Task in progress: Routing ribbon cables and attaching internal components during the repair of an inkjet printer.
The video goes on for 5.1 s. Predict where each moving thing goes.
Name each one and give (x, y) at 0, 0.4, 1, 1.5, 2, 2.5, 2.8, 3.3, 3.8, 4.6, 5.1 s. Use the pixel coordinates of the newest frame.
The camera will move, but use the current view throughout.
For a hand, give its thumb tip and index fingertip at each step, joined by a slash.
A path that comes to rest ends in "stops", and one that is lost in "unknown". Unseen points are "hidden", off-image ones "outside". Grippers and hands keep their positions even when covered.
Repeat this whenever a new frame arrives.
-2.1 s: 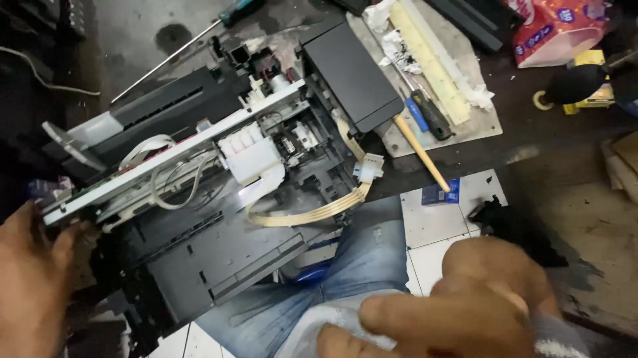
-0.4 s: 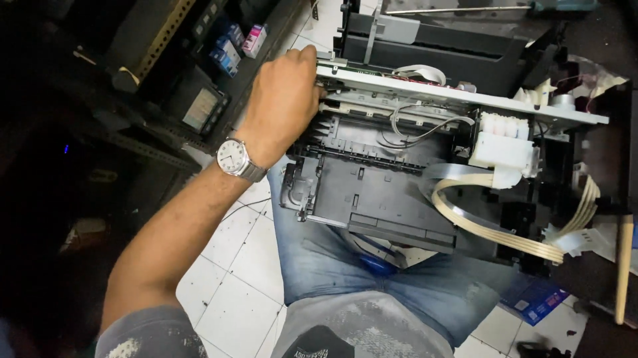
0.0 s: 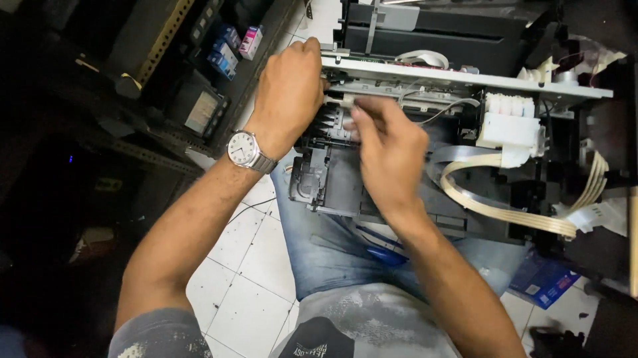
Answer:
left hand: (318, 79)/(311, 62) (310, 74)/(312, 60) (311, 72)/(312, 58) (313, 73)/(312, 59) (311, 73)/(311, 60) (309, 72)/(311, 57) (315, 75)/(311, 58) (321, 74)/(311, 55) (325, 74)/(312, 53) (325, 79)/(311, 36) (318, 76)/(311, 35)
right hand: (358, 111)/(358, 102) (347, 88)/(346, 86) (344, 85)/(347, 85) (347, 85)/(353, 85) (343, 84)/(350, 86) (341, 85)/(348, 89) (339, 87)/(345, 90) (342, 94)/(341, 89) (334, 106)/(330, 92) (330, 124)/(326, 92) (338, 119)/(334, 85)

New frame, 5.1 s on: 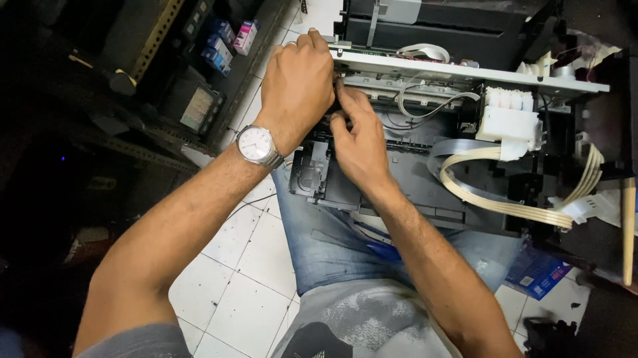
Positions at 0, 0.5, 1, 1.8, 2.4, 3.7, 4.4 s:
left hand: (318, 72)/(311, 31) (317, 71)/(312, 31) (320, 72)/(310, 31) (318, 72)/(312, 29) (328, 77)/(311, 31) (337, 71)/(317, 50) (316, 73)/(315, 31)
right hand: (340, 115)/(335, 81) (337, 111)/(333, 81) (336, 112)/(330, 82) (342, 115)/(337, 79) (329, 126)/(323, 80) outside outside

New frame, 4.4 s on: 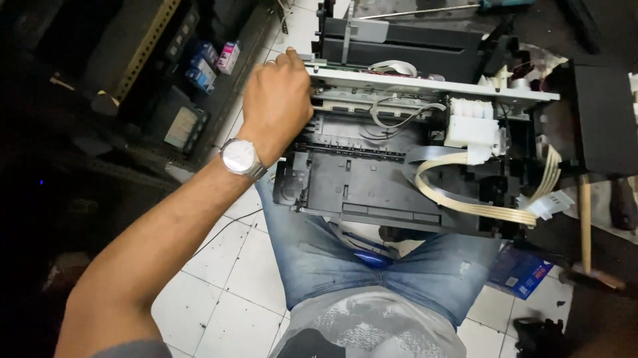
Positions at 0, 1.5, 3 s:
right hand: (596, 192)/(601, 190) (327, 110)/(325, 93) (321, 106)/(315, 105)

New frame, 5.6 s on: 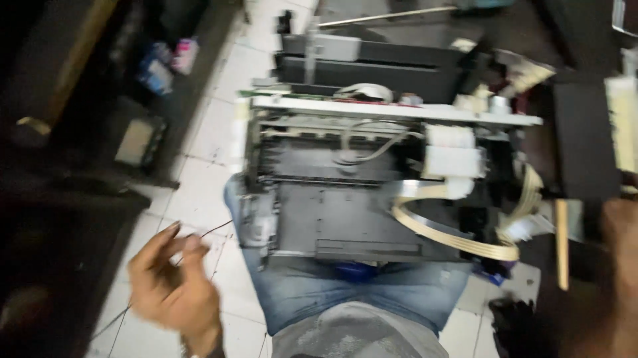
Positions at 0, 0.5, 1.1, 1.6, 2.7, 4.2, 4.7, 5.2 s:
thin black drive belt: (482, 142) (482, 142) (498, 145) (511, 140) (479, 136) (493, 144) (485, 144) (486, 139)
left hand: (191, 236)/(174, 230) (279, 218)/(297, 191) (321, 184)/(366, 157) (323, 182)/(345, 162) (346, 181)/(346, 174) (361, 151)/(351, 165) (339, 155)/(334, 154) (336, 165)/(329, 159)

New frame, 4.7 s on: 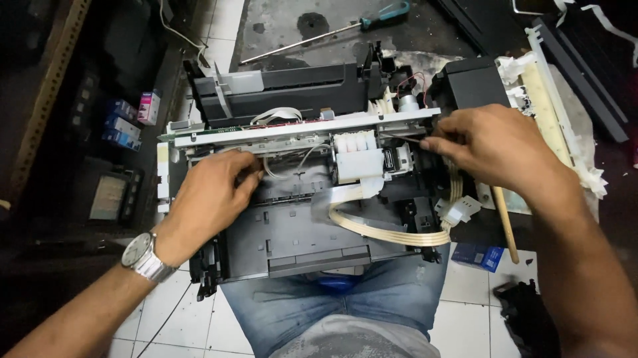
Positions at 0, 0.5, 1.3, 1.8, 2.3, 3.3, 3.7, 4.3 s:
left hand: (258, 173)/(257, 173) (258, 182)/(252, 178) (277, 179)/(273, 183) (277, 179)/(272, 182) (273, 179)/(275, 179) stops
right hand: (425, 148)/(433, 135) (428, 140)/(427, 123) (441, 120)/(454, 112) (423, 135)/(430, 120) (421, 122)/(430, 130) (421, 133)/(433, 135) (425, 151)/(439, 153) (441, 152)/(453, 141)

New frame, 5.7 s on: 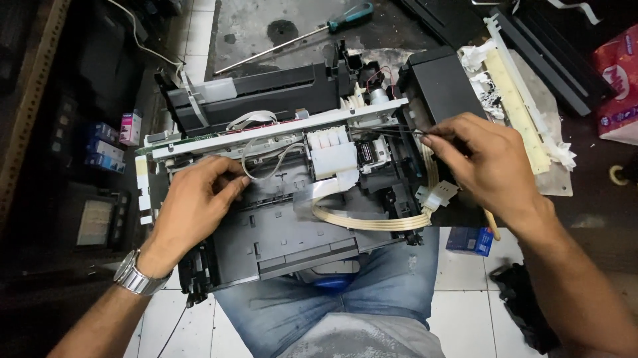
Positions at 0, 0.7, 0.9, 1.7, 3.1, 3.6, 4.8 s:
thin black drive belt: (371, 129) (368, 128) (368, 128) (366, 129) (357, 133) (353, 135) (354, 129)
left hand: (246, 180)/(242, 179) (250, 182)/(248, 182) (244, 184)/(249, 180) (248, 186)/(249, 187) (227, 180)/(226, 180) (229, 185)/(228, 184) (228, 169)/(228, 169)
right hand: (427, 147)/(432, 134) (407, 153)/(421, 143) (415, 142)/(420, 136) (413, 157)/(417, 152) (406, 131)/(421, 131) (417, 181)/(415, 148) (420, 134)/(406, 97)

